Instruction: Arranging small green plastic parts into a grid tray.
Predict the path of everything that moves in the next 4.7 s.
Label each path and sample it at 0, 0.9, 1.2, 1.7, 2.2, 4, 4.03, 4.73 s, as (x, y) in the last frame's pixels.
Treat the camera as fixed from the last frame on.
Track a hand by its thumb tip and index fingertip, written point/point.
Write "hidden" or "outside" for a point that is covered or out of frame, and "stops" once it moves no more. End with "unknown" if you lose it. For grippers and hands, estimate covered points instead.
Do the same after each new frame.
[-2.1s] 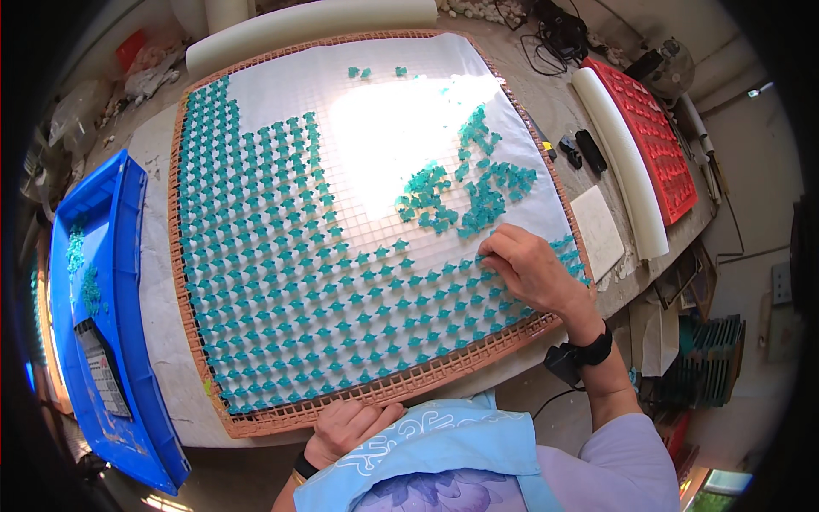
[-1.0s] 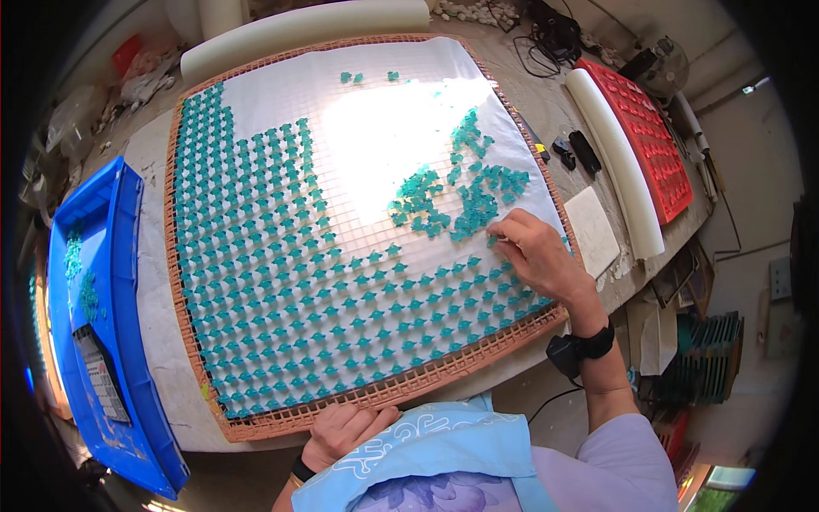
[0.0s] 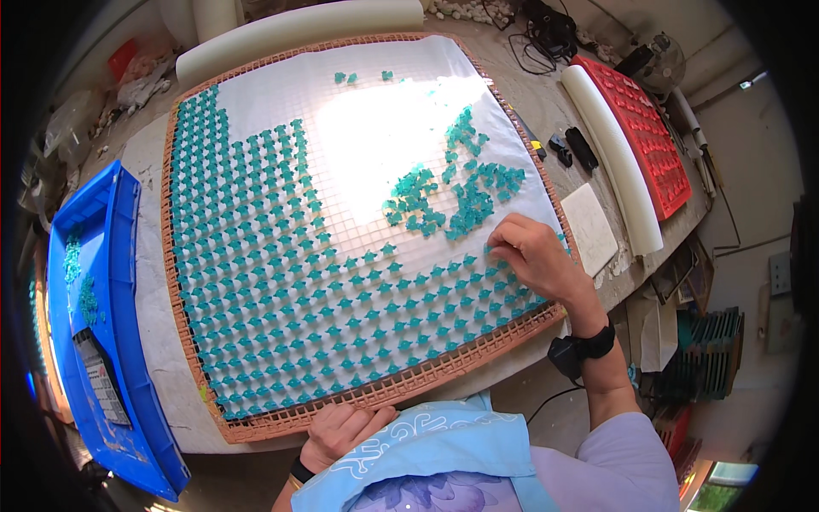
small green plastic part: hidden (491, 215) (500, 228) (501, 231) (498, 231) (492, 250) stops
small green plastic part: hidden hidden hidden hidden hidden (493, 210) (496, 208) (505, 231)
left hand: (386, 422)/(389, 413) (384, 422)/(389, 412) (383, 422)/(388, 412) (384, 422)/(388, 412) (380, 424)/(389, 410) (383, 412)/(383, 411) stops
right hand: (496, 252)/(496, 244) (494, 223)/(490, 211) (508, 231)/(508, 223) (506, 236)/(507, 228) (505, 228)/(507, 224) (497, 215)/(494, 203) (499, 216)/(496, 205) (513, 235)/(520, 225)

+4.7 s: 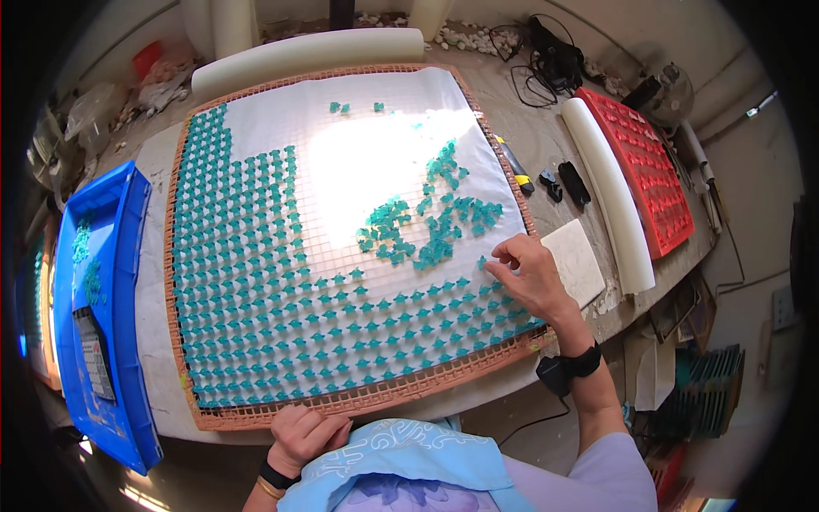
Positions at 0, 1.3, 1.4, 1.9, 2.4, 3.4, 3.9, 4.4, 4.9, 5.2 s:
small green plastic part: hidden hidden (477, 229) (478, 228) (485, 237) (490, 270) stops
small green plastic part: hidden hidden hidden hidden hidden hidden (493, 222) (495, 243) (504, 245) (503, 260)
right hand: (489, 269)/(498, 259) (486, 278)/(482, 271) (485, 278)/(481, 270) (475, 234)/(489, 232) (487, 245)/(490, 241) (497, 274)/(497, 266) (492, 227)/(495, 219) (503, 252)/(502, 243) (509, 250)/(511, 240) (509, 261)/(508, 254)

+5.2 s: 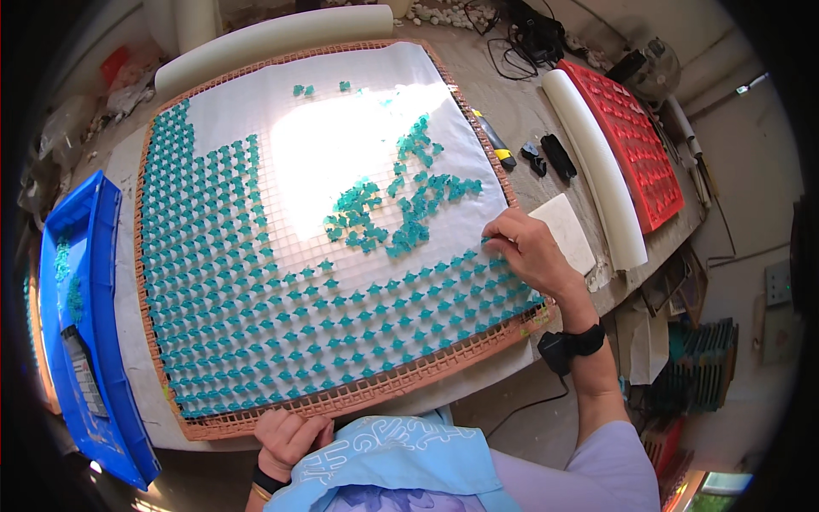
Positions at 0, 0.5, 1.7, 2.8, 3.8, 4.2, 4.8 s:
small green plastic part: hidden hidden (495, 222) (498, 243) stops
right hand: (493, 241)/(491, 234) (491, 252)/(490, 244) (501, 231)/(499, 218) (506, 247)/(507, 240) (508, 246)/(508, 239) (504, 224)/(498, 206) (512, 220)/(518, 219)

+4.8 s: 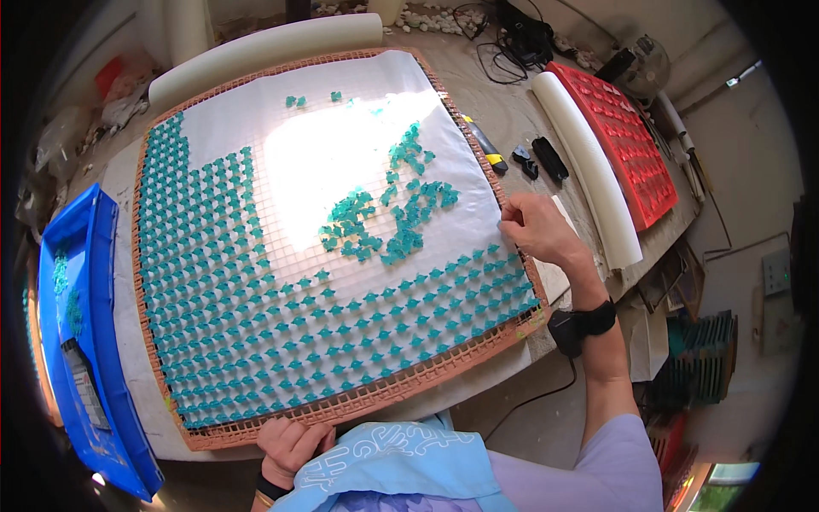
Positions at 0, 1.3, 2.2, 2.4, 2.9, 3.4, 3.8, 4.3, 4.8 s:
small green plastic part: hidden hidden (393, 256) (392, 252) (357, 269) (338, 272) stops
right hand: (506, 225)/(511, 223) (511, 243)/(513, 237) (403, 263)/(403, 260) (408, 261)/(402, 253) (368, 275)/(359, 266) (378, 270)/(379, 266) (377, 270)/(382, 267) (380, 275)/(375, 266) (373, 284)/(370, 278)

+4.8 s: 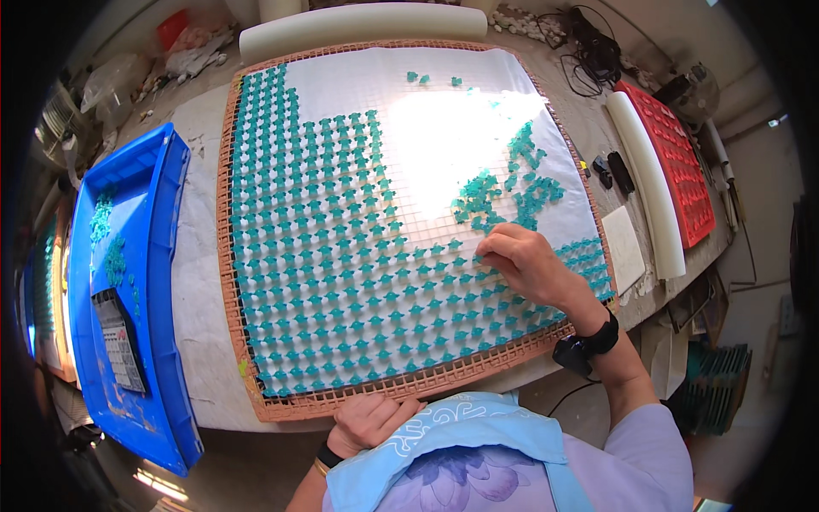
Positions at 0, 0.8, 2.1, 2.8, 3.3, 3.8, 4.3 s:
small green plastic part: hidden (480, 223) (475, 238) stops
right hand: (484, 260)/(483, 254) (481, 230)/(481, 216) (481, 240)/(476, 231) (507, 230)/(504, 225) (495, 241)/(493, 231) (492, 232)/(497, 229) (497, 245)/(497, 234)

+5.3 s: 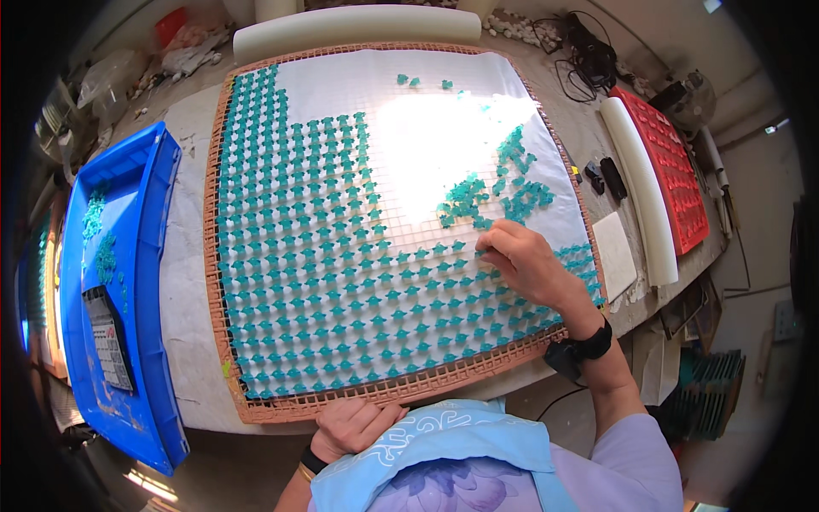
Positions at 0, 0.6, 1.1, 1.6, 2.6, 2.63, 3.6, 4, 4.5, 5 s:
small green plastic part: hidden hidden (499, 228) (494, 237) (475, 236) (475, 236) (475, 242) stops
right hand: (486, 259)/(482, 247) (482, 265)/(478, 255) (494, 235)/(492, 218) (502, 240)/(494, 224) (483, 242)/(480, 232) (481, 241)/(479, 231) (480, 246)/(482, 238) (522, 234)/(521, 225) (500, 251)/(508, 244) (507, 247)/(504, 240)

